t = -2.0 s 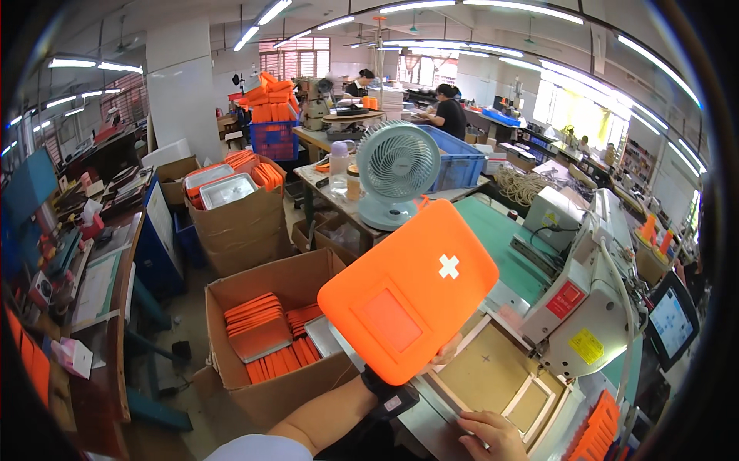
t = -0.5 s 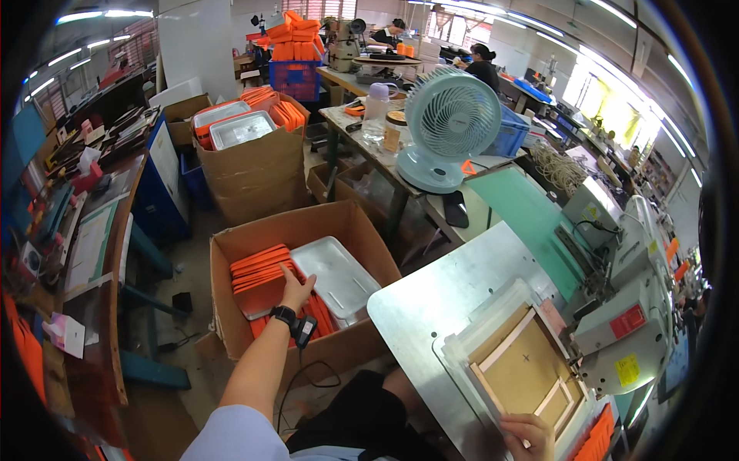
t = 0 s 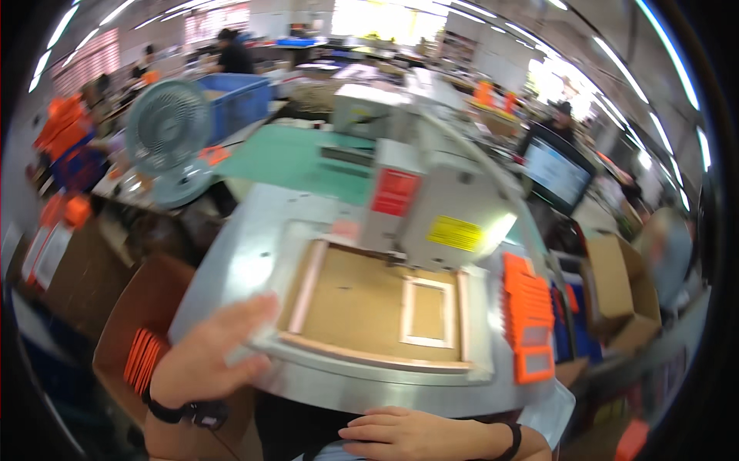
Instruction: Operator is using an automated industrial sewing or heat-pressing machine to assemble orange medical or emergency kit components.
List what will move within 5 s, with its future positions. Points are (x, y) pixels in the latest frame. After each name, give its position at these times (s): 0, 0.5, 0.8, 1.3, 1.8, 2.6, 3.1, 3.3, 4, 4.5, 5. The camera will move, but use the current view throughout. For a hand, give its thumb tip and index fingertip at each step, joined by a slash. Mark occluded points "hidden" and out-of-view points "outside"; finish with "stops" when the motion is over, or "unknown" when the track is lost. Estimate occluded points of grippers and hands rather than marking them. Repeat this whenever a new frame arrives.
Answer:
orange-framed clear label window: hidden (534, 367) (534, 367) (538, 360) (466, 310) (430, 322) (429, 318) stops
left hand: (261, 356)/(269, 307) (373, 365)/(391, 320) (323, 302)/(330, 259) (367, 337)/(387, 298) (383, 333)/(400, 304) (393, 339)/(406, 315) (399, 346)/(417, 314) (401, 346)/(417, 316) (389, 353)/(420, 342) (399, 351)/(429, 343) (392, 348)/(421, 338)
right hand: (381, 459)/(361, 446) (541, 380)/(552, 363) (532, 382)/(539, 352) (547, 368)/(553, 360) (471, 313)/(472, 286) (434, 324)/(439, 310) (440, 319)/(444, 303) (446, 314)/(452, 306) (442, 343)/(445, 303) (443, 346)/(447, 302) (449, 341)/(444, 307)

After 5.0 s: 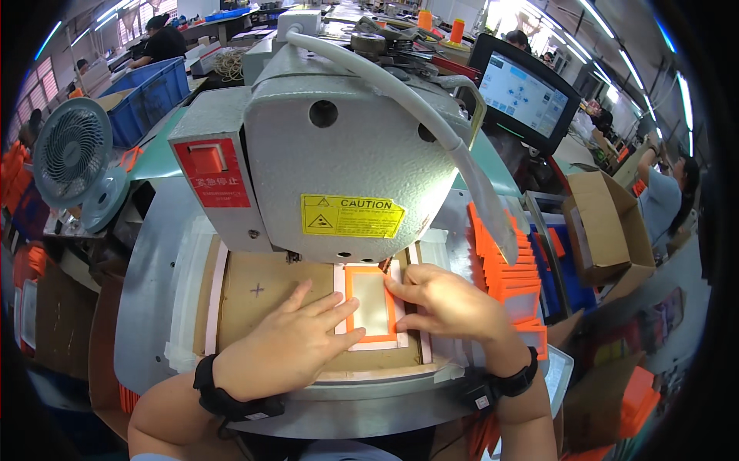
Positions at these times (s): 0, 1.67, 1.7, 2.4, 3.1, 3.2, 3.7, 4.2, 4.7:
orange first-aid case panel with silver lining: (557, 372) (557, 372) (557, 372) (532, 384) (596, 372) (619, 366) (531, 413) (333, 352) (315, 304)
left hand: (329, 352)/(364, 335) (325, 340)/(349, 334) (323, 339)/(346, 334) (353, 360)/(371, 324) (367, 367)/(374, 321) (368, 367)/(378, 321) outside (234, 393)/(240, 385) (242, 358)/(257, 349)
right hand: (404, 330)/(391, 287) (469, 328)/(456, 307) (493, 337)/(483, 315) (517, 421)/(520, 417) (597, 410)/(600, 408) (612, 405)/(613, 403) (543, 453)/(552, 447) (456, 390)/(466, 372) (424, 359)/(422, 352)

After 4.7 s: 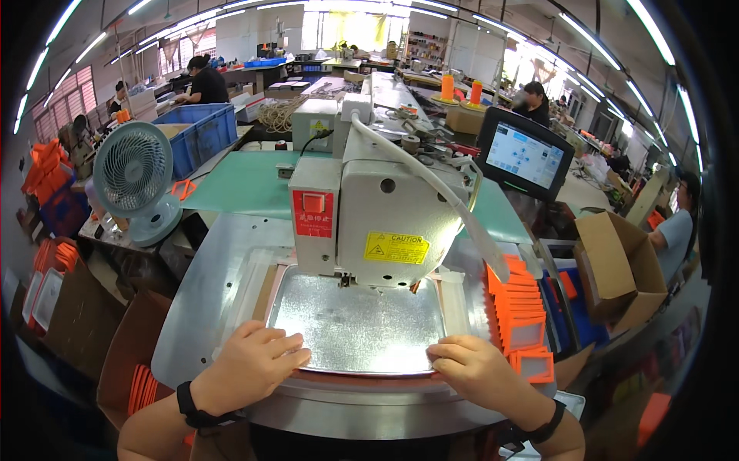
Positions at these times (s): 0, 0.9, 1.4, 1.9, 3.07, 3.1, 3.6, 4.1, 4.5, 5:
orange first-aid case panel with silver lining: (356, 323) (356, 326) (365, 325) (374, 321) (373, 327) (373, 324) (364, 325) (357, 326) (356, 326) (331, 322)
left hand: (287, 363)/(304, 355) (301, 376)/(308, 361) (328, 363)/(350, 310) (326, 390)/(349, 325) (328, 390)/(345, 325) (330, 389)/(347, 324) (347, 382)/(371, 334) unknown
right hand: (442, 372)/(441, 365) (436, 380)/(431, 372) (433, 380)/(432, 374) (433, 380)/(429, 376) (428, 366)/(421, 340) (429, 363)/(424, 337) (437, 365)/(434, 303) (435, 367)/(434, 306) (439, 370)/(437, 306) (415, 371)/(417, 309)

